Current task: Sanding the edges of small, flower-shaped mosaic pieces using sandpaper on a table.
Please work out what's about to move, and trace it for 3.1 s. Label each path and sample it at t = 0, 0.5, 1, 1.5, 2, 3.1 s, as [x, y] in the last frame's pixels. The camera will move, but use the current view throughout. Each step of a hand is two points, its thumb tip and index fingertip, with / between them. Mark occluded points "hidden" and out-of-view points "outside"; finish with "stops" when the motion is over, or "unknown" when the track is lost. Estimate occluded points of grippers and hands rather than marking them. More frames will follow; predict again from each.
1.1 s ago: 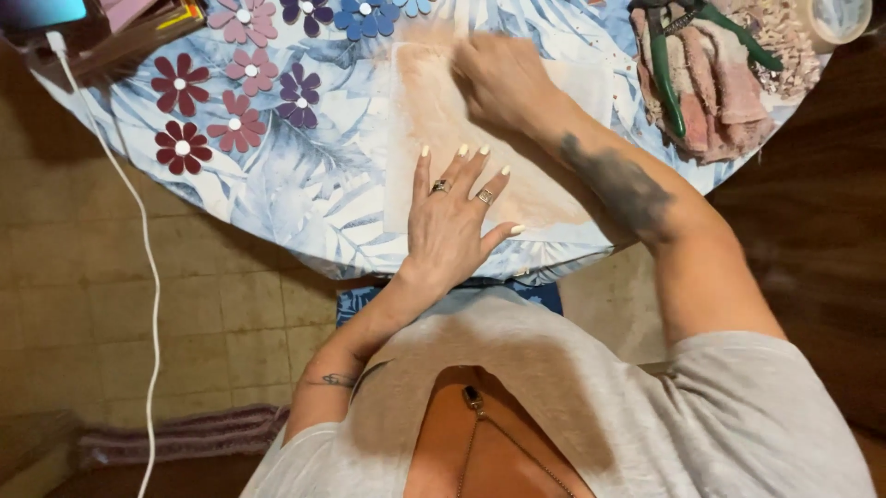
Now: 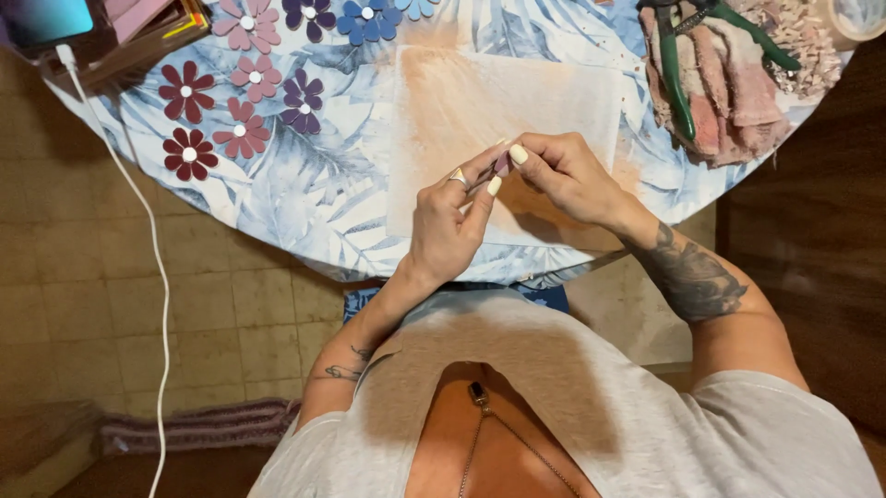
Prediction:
small pink mosaic petal: [501, 163] [416, 185] [286, 102] [218, 119] hidden hidden
left hand: [490, 183]/[500, 147] [425, 191]/[416, 181] [372, 200]/[337, 190] [372, 197]/[342, 182] [366, 199]/[341, 182] [376, 194]/[379, 155]
right hand: [513, 149]/[522, 185] [428, 176]/[433, 166] [277, 79]/[308, 81] [206, 107]/[212, 104] [201, 103]/[219, 97] [638, 166]/[642, 147]

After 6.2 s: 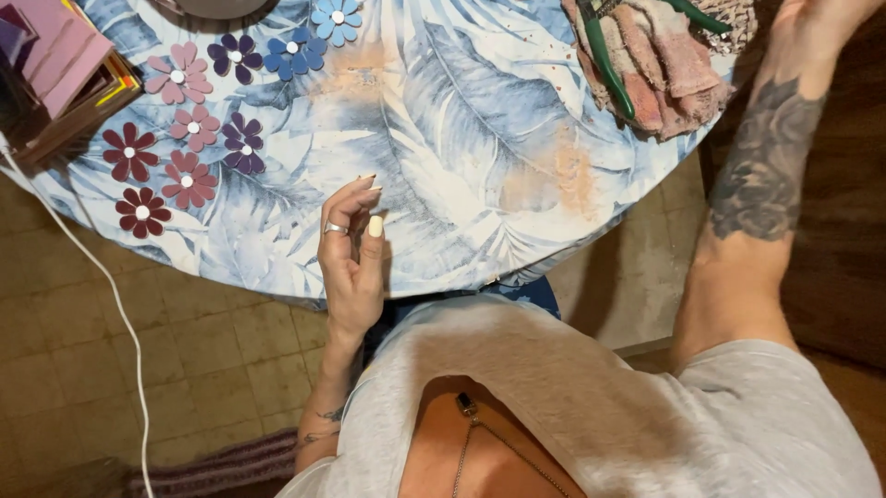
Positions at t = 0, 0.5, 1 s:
left hand: [372, 220]/[374, 194] [367, 232]/[373, 201] [370, 242]/[374, 213]

